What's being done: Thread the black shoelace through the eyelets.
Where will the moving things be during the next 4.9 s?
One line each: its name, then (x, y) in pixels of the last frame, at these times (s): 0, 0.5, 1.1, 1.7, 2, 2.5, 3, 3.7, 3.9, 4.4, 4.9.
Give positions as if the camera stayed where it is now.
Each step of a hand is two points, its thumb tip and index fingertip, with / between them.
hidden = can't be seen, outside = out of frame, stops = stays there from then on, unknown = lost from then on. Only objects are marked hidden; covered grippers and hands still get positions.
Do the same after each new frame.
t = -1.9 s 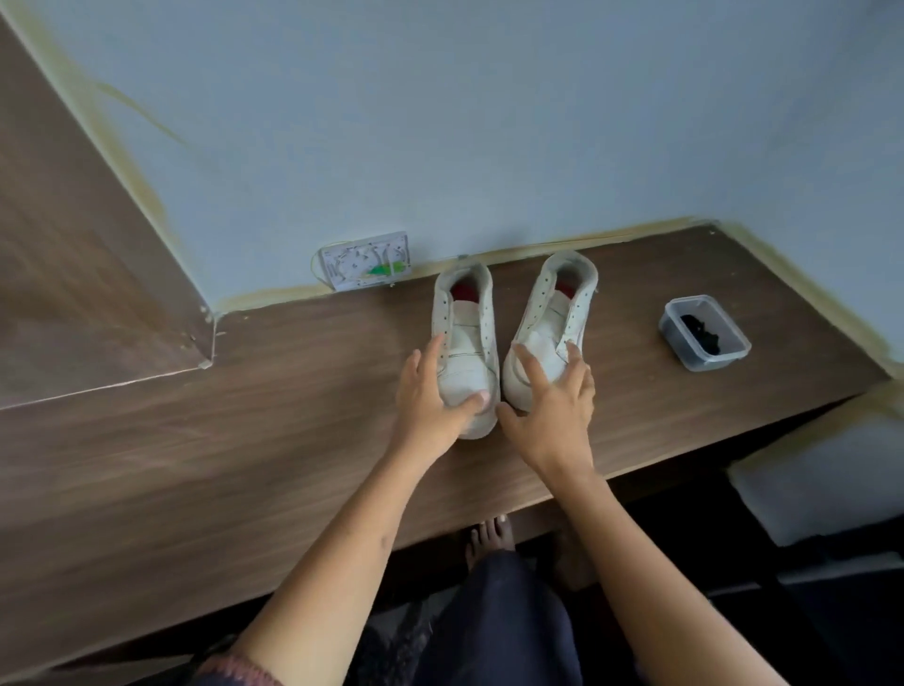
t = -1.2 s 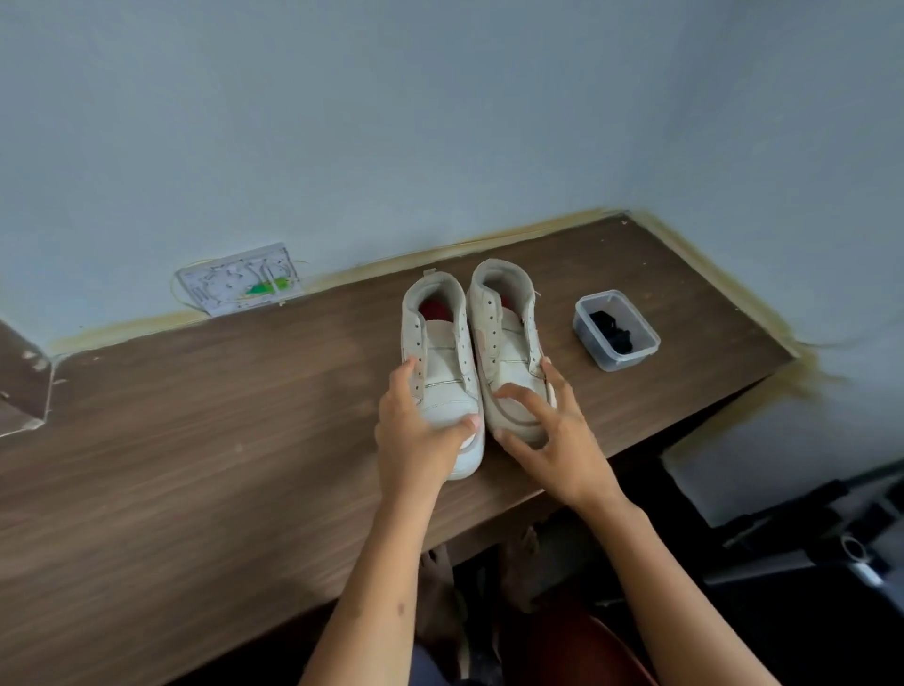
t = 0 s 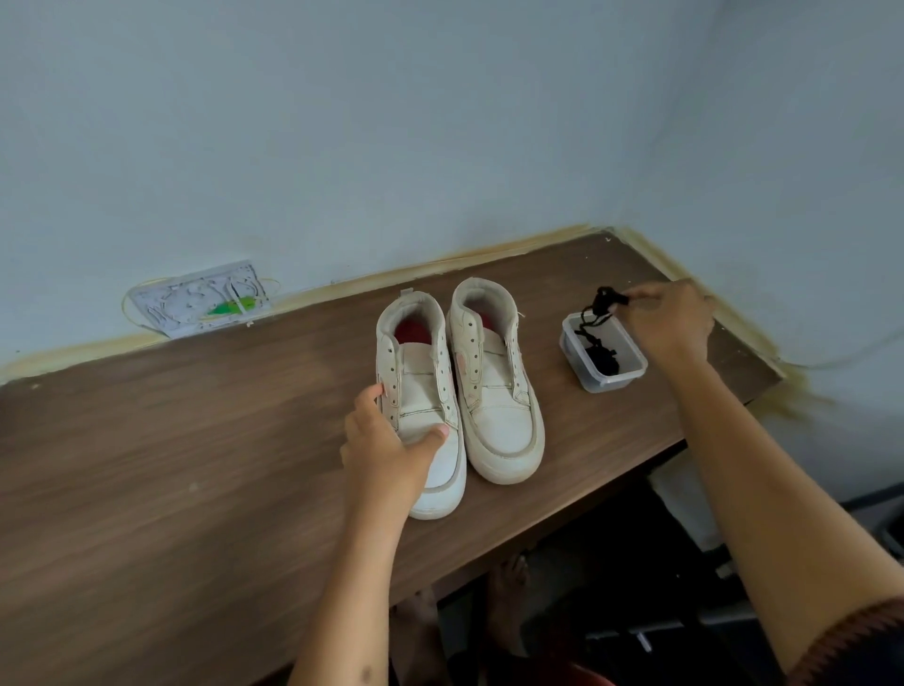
white high-top sneaker: (421, 400) (416, 382) (416, 382) (416, 382) (416, 382) (423, 396) (422, 398) stops
black shoelace: (603, 304) (510, 309) (602, 310) (516, 395) (536, 391) (539, 393) (544, 395) (544, 395) (544, 396) (548, 402) (546, 405)
left hand: (447, 422)/(381, 380) (465, 351)/(472, 318) (353, 359)/(375, 375) (452, 400)/(457, 362) (455, 392)/(452, 356) (434, 408)/(435, 394) (438, 406)/(436, 393) (440, 404)/(440, 391) (441, 404)/(443, 392) (392, 384)/(402, 376) (388, 398)/(413, 360)
right hand: (612, 301)/(619, 294) (518, 327)/(503, 323) (613, 318)/(620, 319) (476, 407)/(460, 364) (458, 406)/(453, 390) (474, 409)/(466, 398) (461, 400)/(457, 395) (448, 403)/(455, 401) (443, 405)/(450, 403) (442, 409)/(443, 374) (472, 371)/(463, 371)

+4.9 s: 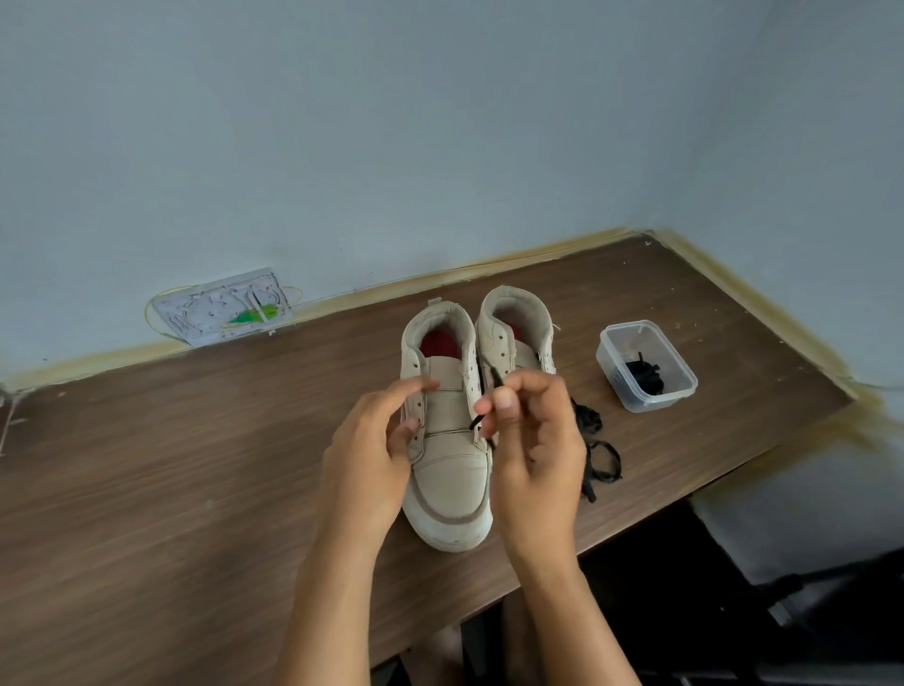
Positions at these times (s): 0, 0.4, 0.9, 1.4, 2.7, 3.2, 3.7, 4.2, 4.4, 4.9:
white high-top sneaker: (446, 424) (443, 418) (430, 415) (437, 411) (432, 411) (433, 409) (436, 411) (435, 410) (436, 422) (436, 422)
black shoelace: (589, 434) (585, 429) (585, 429) (585, 430) (507, 416) (495, 415) (474, 419) (452, 420) (444, 420) (443, 421)
left hand: (411, 417)/(439, 377) (436, 420)/(436, 379) (397, 415)/(346, 367) (420, 451)/(393, 390) (194, 424)/(196, 409) (417, 417)/(418, 428) (378, 394)/(369, 387) (319, 383)/(319, 383) (388, 401)/(365, 370) (413, 424)/(410, 423)
right hand: (504, 392)/(494, 394) (444, 424)/(442, 421) (435, 435)/(424, 425) (428, 433)/(418, 430) (426, 491)/(454, 439) (426, 489)/(452, 439) (427, 489)/(453, 439) (425, 486)/(450, 438) (463, 459)/(458, 435) (501, 410)/(503, 407)

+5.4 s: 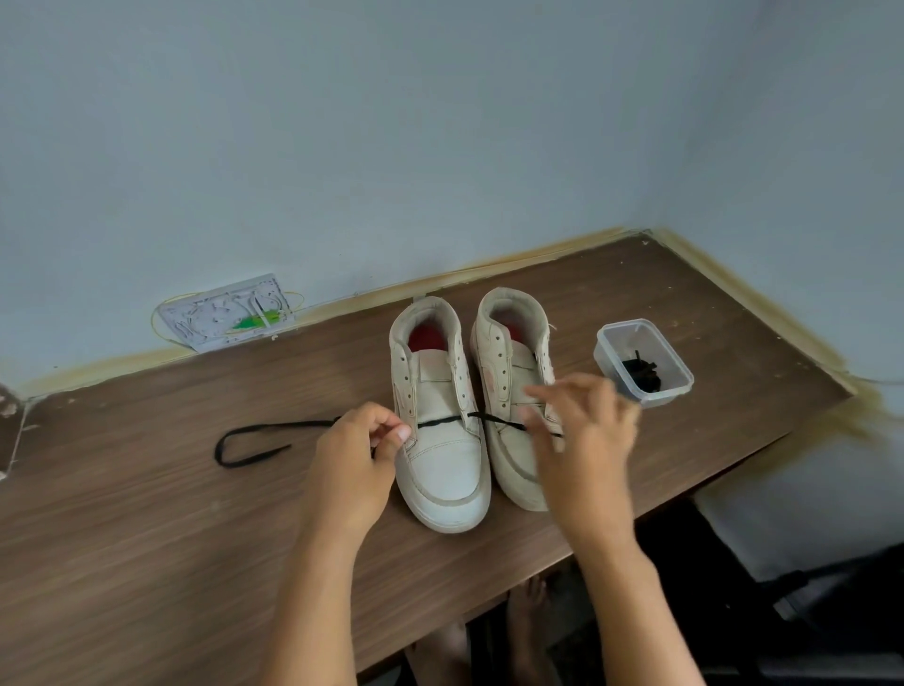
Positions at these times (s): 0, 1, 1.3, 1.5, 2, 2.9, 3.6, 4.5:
black shoelace: (442, 420) (436, 428) (410, 492) hidden hidden (436, 466) (444, 421) hidden
left hand: (402, 425)/(407, 431) (350, 389)/(363, 443) (225, 129)/(279, 228) unknown
right hand: (524, 411)/(530, 386) (527, 375)/(522, 424) (559, 52)/(517, 150) unknown

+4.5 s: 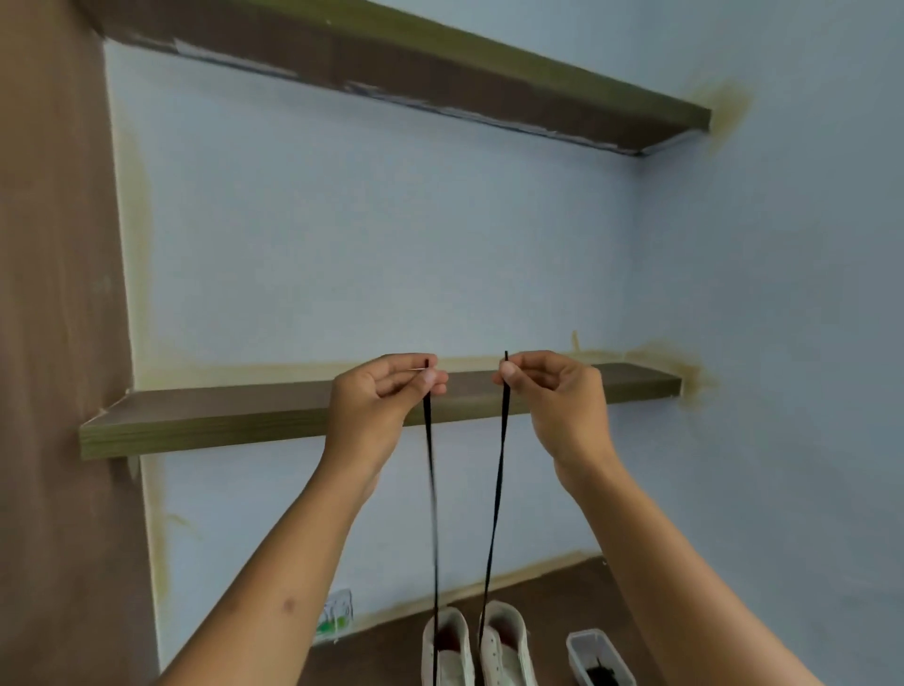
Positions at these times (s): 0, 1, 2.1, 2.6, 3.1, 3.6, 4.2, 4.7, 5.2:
white high-top sneaker: (449, 662) (449, 662) outside outside stops
black shoelace: (434, 530) outside outside outside outside outside outside outside outside
left hand: (432, 372)/(433, 363) (418, 471)/(420, 461) outside outside (359, 670)/(355, 669) outside outside/(426, 681) (332, 669)/(318, 673) (403, 668)/(405, 668)
right hand: (505, 363)/(503, 368) (509, 461)/(507, 466) outside outside outside outside stops

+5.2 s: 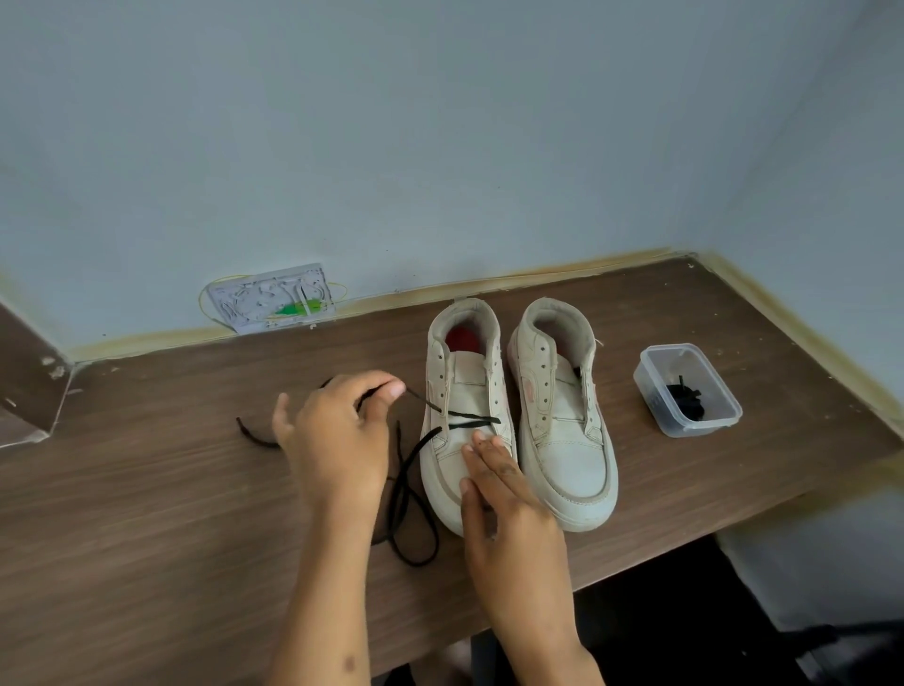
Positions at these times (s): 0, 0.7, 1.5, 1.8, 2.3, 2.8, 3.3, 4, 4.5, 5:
black shoelace: (431, 427) (429, 429) (465, 420) (479, 422) (484, 430) (481, 433) (476, 432) stops
left hand: (400, 377)/(404, 377) (400, 430)/(396, 426) (462, 394)/(467, 382) (485, 408)/(493, 399) (489, 421)/(494, 415) (487, 417)/(483, 413) (457, 393)/(466, 385) (440, 421)/(444, 423) (437, 426)/(443, 423) (436, 428)/(444, 426)
right hand: (467, 485)/(461, 442) (474, 479)/(462, 445) (489, 403)/(501, 383) (508, 406)/(536, 394) (522, 417)/(532, 397) (515, 421)/(503, 403) (532, 411)/(526, 409) (595, 400)/(597, 393) (530, 413)/(523, 408) (509, 415)/(506, 411)

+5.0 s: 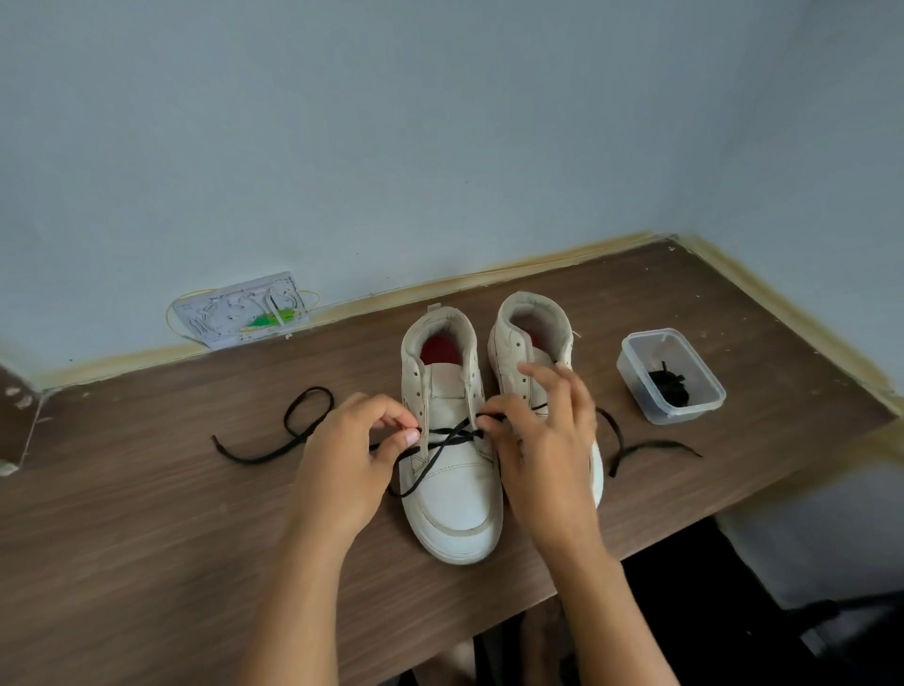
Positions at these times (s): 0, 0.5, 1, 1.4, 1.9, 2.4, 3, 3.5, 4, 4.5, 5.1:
black shoelace: (452, 434) (451, 434) (457, 437) (439, 436) (465, 431) (471, 414) (460, 418) (463, 425) (451, 440) (454, 438) (463, 440)
left hand: (413, 433)/(421, 431) (412, 427)/(421, 428) (435, 421)/(446, 436) (412, 383)/(419, 377) (522, 435)/(523, 417) (394, 368)/(402, 365) (491, 399)/(493, 380) (457, 405)/(463, 396) (461, 408)/(461, 401) (467, 411)/(457, 399) (463, 416)/(465, 409)
right hand: (487, 415)/(484, 411) (512, 402)/(520, 384) (479, 406)/(477, 419) (457, 458)/(427, 448) (504, 441)/(484, 454) (556, 438)/(535, 426) (491, 409)/(490, 396) (466, 407)/(493, 375) (481, 416)/(503, 385) (484, 412)/(494, 383) (483, 412)/(495, 385)

